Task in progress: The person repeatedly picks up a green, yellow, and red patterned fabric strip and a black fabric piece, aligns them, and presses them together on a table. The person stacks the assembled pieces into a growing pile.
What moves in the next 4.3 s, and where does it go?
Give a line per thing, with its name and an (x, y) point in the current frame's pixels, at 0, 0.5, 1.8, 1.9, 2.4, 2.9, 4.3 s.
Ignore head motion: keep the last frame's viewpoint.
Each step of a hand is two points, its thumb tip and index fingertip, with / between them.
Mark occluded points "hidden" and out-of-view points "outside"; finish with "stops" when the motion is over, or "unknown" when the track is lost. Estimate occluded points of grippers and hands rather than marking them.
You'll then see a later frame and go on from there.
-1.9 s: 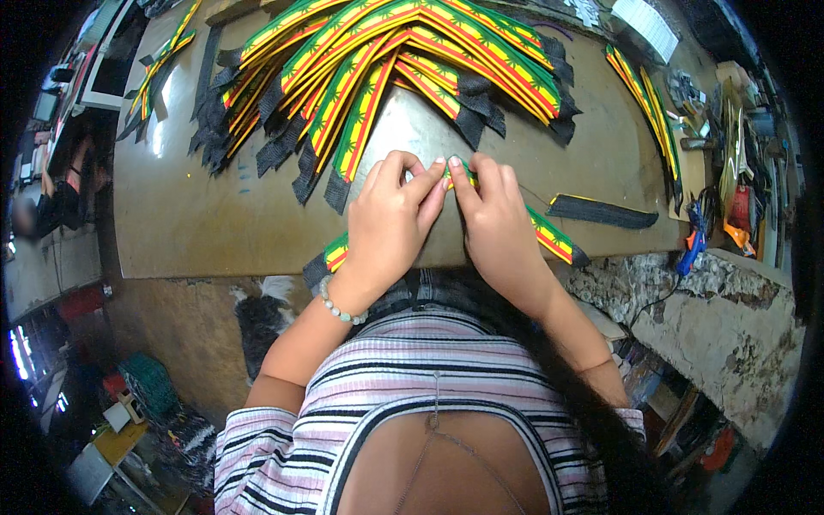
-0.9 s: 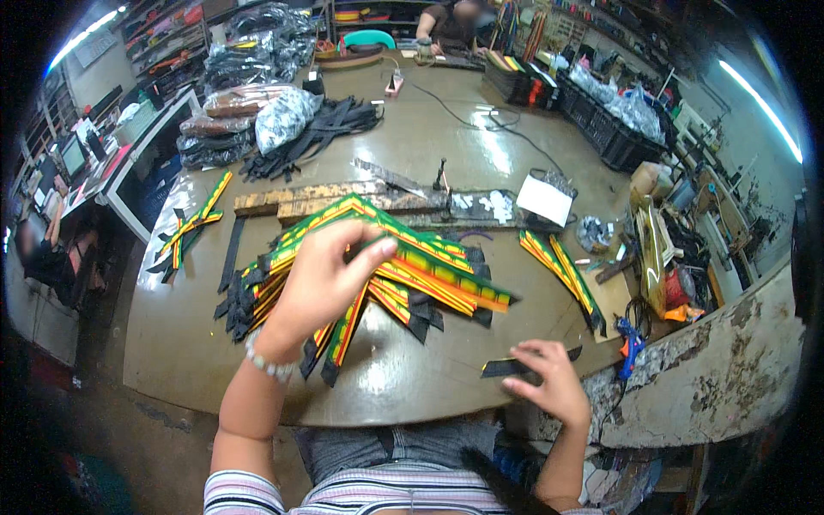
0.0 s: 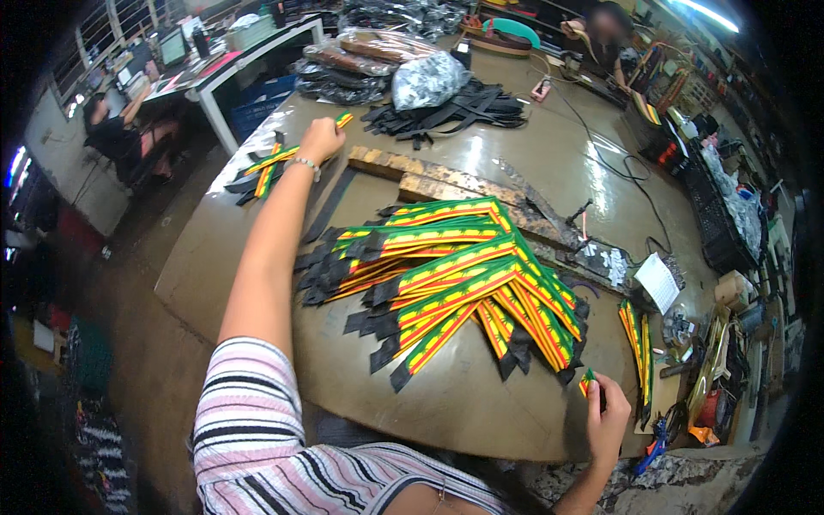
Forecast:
patterned strip with black backing: (597, 402) (631, 344) (586, 283) (585, 285) (585, 290) (591, 280) (506, 433)
patterned strip with black backing: (286, 157) (290, 183) (482, 225) (481, 226) (483, 229) (488, 212) (381, 396)
left hand: (336, 134)/(331, 134) (320, 177)/(313, 174) (563, 220)/(557, 220) (563, 221)/(557, 220) (561, 221)/(555, 221) (572, 208)/(566, 207) (465, 400)/(470, 385)
right hand: (597, 386)/(597, 380) (643, 306)/(636, 303) (583, 230)/(578, 231) (583, 231)/(578, 231) (583, 231)/(578, 232) (593, 224)/(588, 223) (480, 410)/(483, 383)

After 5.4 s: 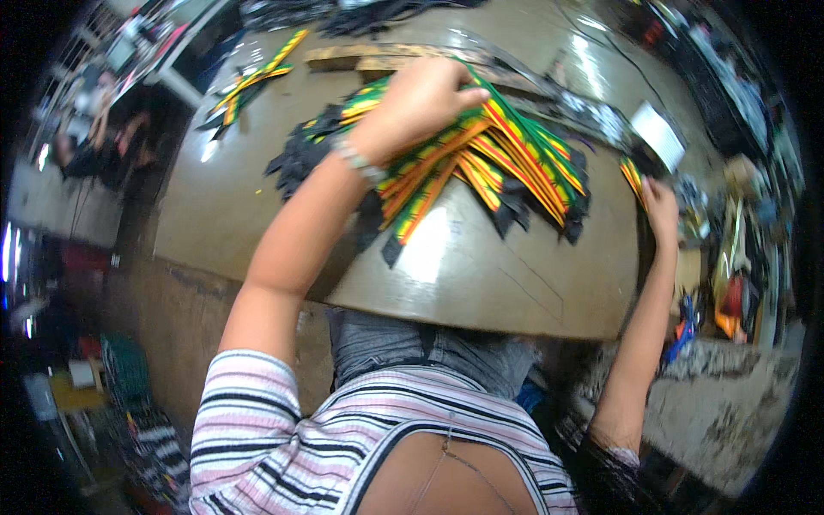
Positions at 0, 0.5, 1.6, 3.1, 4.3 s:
patterned strip with black backing: (393, 113) (407, 99) hidden hidden hidden
patterned strip with black backing: (655, 219) (664, 211) (601, 135) (592, 145) (590, 146)
patterned strip with black backing: hidden (261, 75) (480, 93) (470, 101) (467, 92)
left hand: (487, 97)/(462, 78) (275, 32)/(273, 30) (543, 68)/(539, 73) (542, 77)/(537, 81) (541, 63)/(537, 68)
right hand: (645, 177)/(650, 179) (675, 186)/(676, 183) (596, 73)/(584, 81) (570, 83)/(566, 96) (565, 85)/(561, 99)

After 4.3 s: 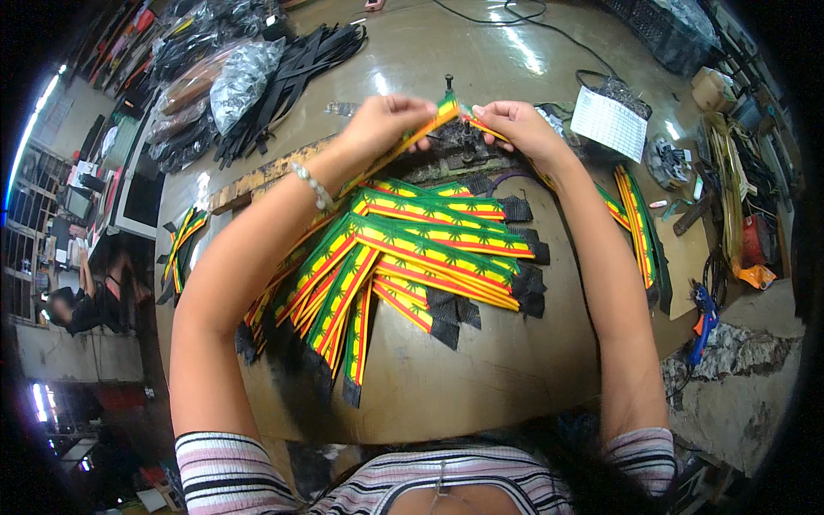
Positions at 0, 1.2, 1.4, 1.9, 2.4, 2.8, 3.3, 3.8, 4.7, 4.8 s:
patterned strip with black backing: (533, 165) (500, 378) (502, 376) (503, 376) (492, 383) (441, 221) (401, 194) (401, 194) hidden hidden
patterned strip with black backing: (377, 165) (384, 386) (381, 387) (379, 388) (369, 372) (301, 227) (303, 198) (303, 198) hidden hidden
patterned strip with black backing: hidden hidden hidden hidden hidden (646, 225) (640, 224) (582, 138) (531, 159) (532, 158)
patterned strip with black backing: hidden hidden hidden hidden hidden hidden (179, 250) (168, 158) (391, 167) (391, 166)
left hand: (430, 104)/(432, 108) (414, 381)/(406, 363) (415, 382)/(407, 365) (414, 382)/(406, 364) (417, 395)/(411, 379) (353, 199)/(330, 165) (186, 207)/(182, 204) (179, 125)/(185, 114) (440, 115)/(439, 120) (441, 115)/(440, 120)
right hand: (473, 111)/(477, 127) (441, 366)/(439, 352) (443, 369)/(431, 351) (442, 380)/(420, 355) (455, 398)/(456, 380) (616, 180)/(617, 172) (634, 175)/(637, 167) (537, 102)/(533, 103) (474, 108)/(485, 127) (474, 107)/(485, 127)

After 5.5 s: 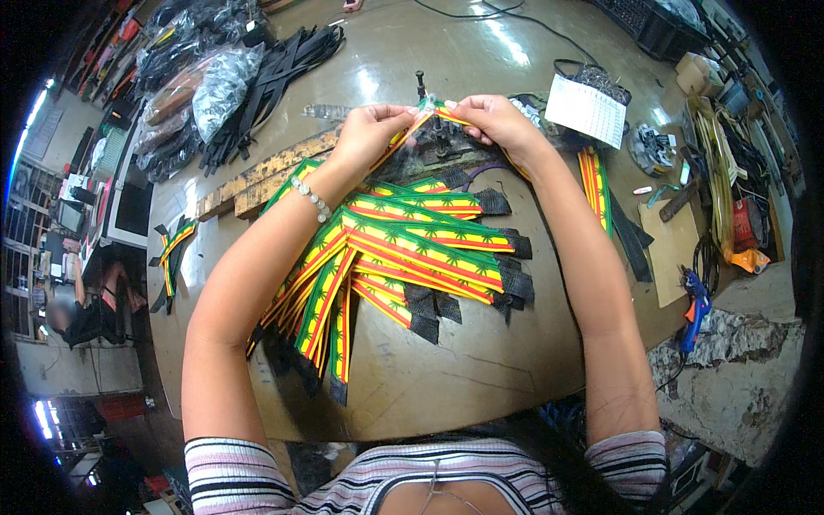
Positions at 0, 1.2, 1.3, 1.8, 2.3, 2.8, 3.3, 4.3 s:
patterned strip with black backing: (502, 149) (495, 367) (492, 367) (508, 375) (500, 379) (491, 370) (432, 191) (381, 184)
patterned strip with black backing: (368, 169) (368, 385) (368, 386) (371, 391) (370, 393) (374, 380) (284, 238) (275, 206)
patterned strip with black backing: hidden (593, 234) (593, 234) (593, 234) (593, 234) (593, 234) (601, 202) (522, 129)
left hand: (415, 116)/(416, 118) (408, 377)/(402, 360) (409, 375)/(404, 359) (411, 377)/(407, 363) (410, 378)/(407, 365) (410, 376)/(406, 360) (338, 205)/(319, 186) (300, 112)/(304, 109)
right hand: (446, 106)/(456, 123) (442, 374)/(442, 357) (439, 371)/(440, 356) (440, 372)/(440, 353) (435, 384)/(418, 352) (452, 379)/(455, 364) (591, 158)/(615, 165) (476, 94)/(474, 103)

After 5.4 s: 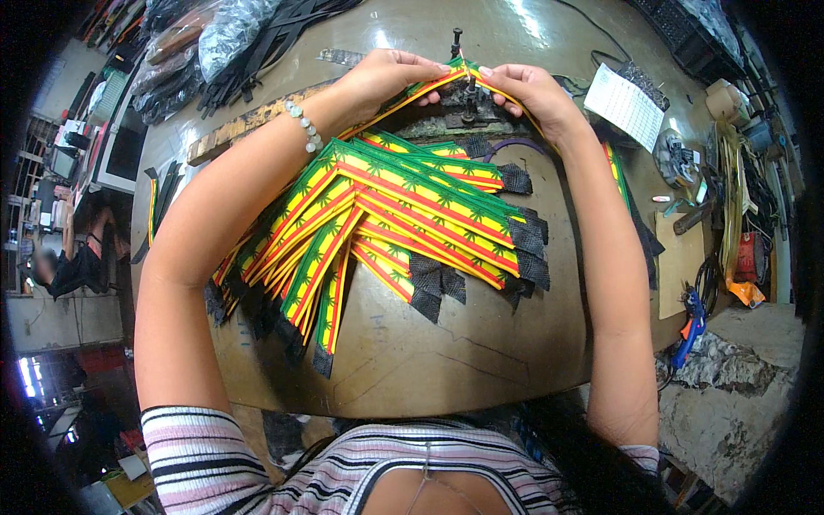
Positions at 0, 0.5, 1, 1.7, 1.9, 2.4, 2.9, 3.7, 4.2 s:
patterned strip with black backing: (536, 124) (536, 124) (536, 125) (501, 331) (484, 331) (501, 330) (496, 331) (454, 268) (431, 137)
patterned strip with black backing: (384, 115) (383, 113) (382, 114) (347, 340) (353, 342) (357, 346) (357, 349) (304, 265) (297, 148)
left hand: (448, 70)/(448, 79) (449, 72)/(448, 81) (445, 74)/(444, 83) (380, 359)/(376, 337) (384, 352)/(378, 329) (389, 353)/(382, 333) (389, 355)/(383, 334) (350, 328)/(341, 305) (162, 144)/(154, 134)
right hand: (480, 71)/(482, 88) (478, 71)/(482, 87) (478, 74)/(480, 86) (422, 345)/(423, 319) (414, 345)/(417, 332) (412, 347)/(412, 331) (417, 355)/(392, 330) (554, 271)/(545, 248) (605, 175)/(617, 166)

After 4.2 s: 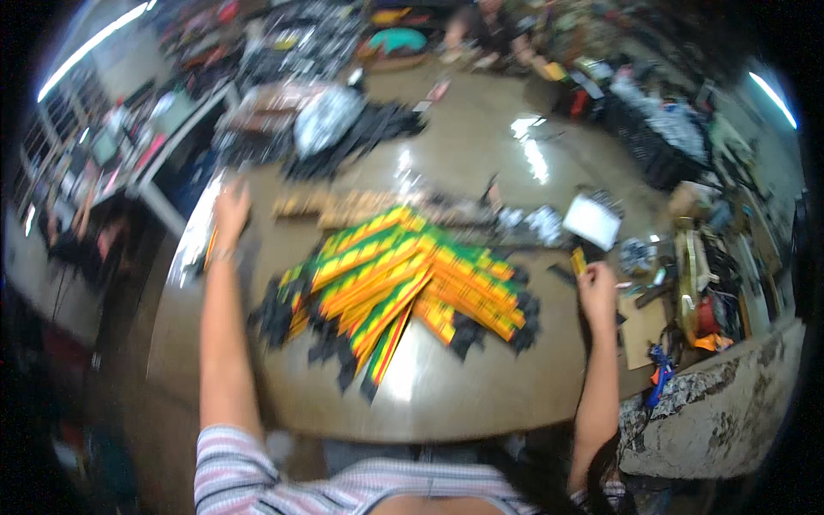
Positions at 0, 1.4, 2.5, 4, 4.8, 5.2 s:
patterned strip with black backing: (591, 291) (532, 241) (532, 248) (494, 399) (496, 403) (474, 371)
patterned strip with black backing: (224, 219) (428, 221) (430, 229) (385, 403) (384, 402) (377, 349)
left hand: (251, 184)/(243, 173) (478, 191)/(472, 187) (479, 202)/(473, 200) (436, 384)/(433, 368) (434, 378)/(431, 364) (436, 332)/(421, 328)
right hand: (580, 275)/(589, 268) (505, 195)/(500, 200) (499, 201)/(497, 213) (458, 378)/(459, 367) (467, 377)/(469, 364) (457, 340)/(459, 330)

